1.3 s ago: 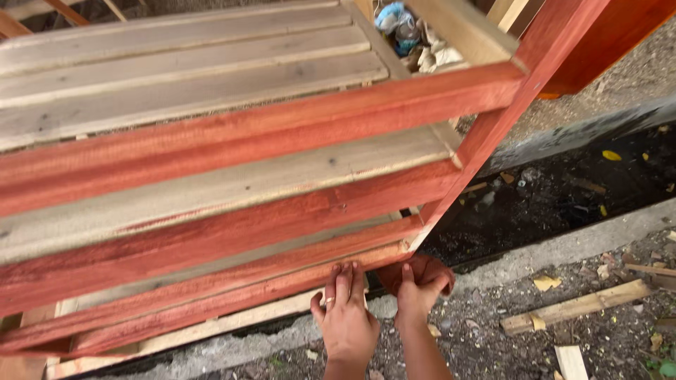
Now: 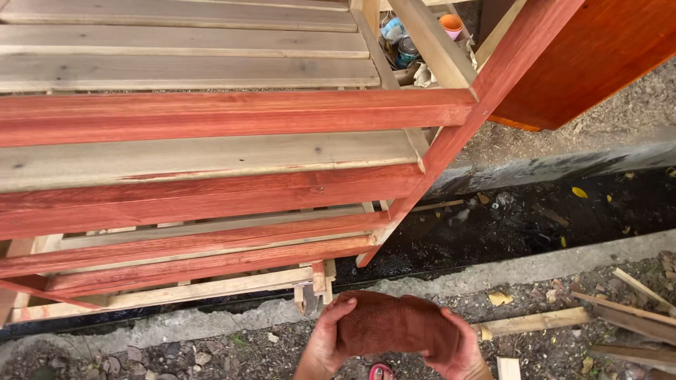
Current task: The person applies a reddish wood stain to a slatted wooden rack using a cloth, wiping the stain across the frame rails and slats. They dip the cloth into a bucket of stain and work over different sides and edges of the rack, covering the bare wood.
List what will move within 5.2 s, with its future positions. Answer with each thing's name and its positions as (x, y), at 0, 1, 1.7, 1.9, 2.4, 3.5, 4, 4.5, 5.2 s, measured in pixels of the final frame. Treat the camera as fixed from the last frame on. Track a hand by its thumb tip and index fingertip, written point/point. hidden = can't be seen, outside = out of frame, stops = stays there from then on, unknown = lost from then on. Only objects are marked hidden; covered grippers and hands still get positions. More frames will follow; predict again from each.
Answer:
reddish-brown cloth: (395, 324) (382, 288) (389, 291) (384, 290) (388, 302) (386, 292) (387, 310) (374, 304) (374, 302)
left hand: (360, 308)/(367, 301) (363, 285)/(359, 260) (367, 288)/(361, 256) (364, 289)/(361, 263) (366, 305)/(364, 271) (359, 292)/(354, 264) (362, 311)/(354, 282) (350, 296)/(341, 266) (355, 292)/(349, 263)
right hand: (443, 311)/(414, 302) (399, 274)/(386, 289) (402, 278)/(386, 288) (400, 278)/(391, 284) (401, 289)/(393, 292) (395, 282)/(393, 279) (399, 302)/(397, 296) (384, 294)/(383, 291) (386, 295)/(383, 288)

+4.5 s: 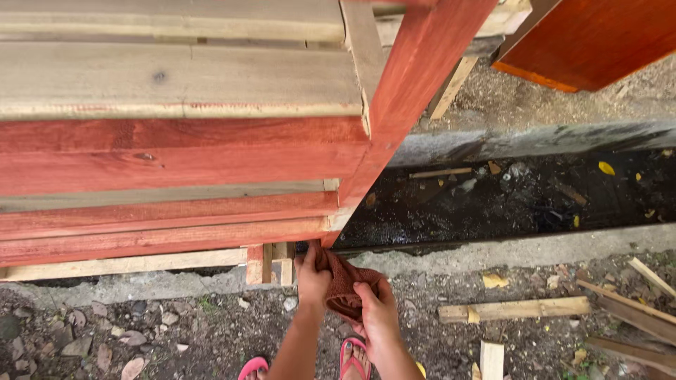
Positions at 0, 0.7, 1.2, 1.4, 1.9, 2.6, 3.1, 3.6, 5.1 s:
reddish-brown cloth: (346, 287) (346, 286) (369, 295) (358, 303) (378, 300) (382, 323) outside outside outside
left hand: (324, 273)/(316, 238) (328, 271)/(324, 236) (348, 281)/(359, 240) (342, 290)/(330, 242) (359, 243)/(350, 225) (352, 289)/(351, 263) (330, 350)/(314, 307) outside/(336, 370) (481, 315)/(434, 260)
right hand: (356, 281)/(356, 276) (357, 284)/(356, 274) (391, 304)/(391, 290) (378, 302)/(375, 284) (387, 307)/(390, 286) (443, 341)/(439, 319) outside/(445, 357) unknown

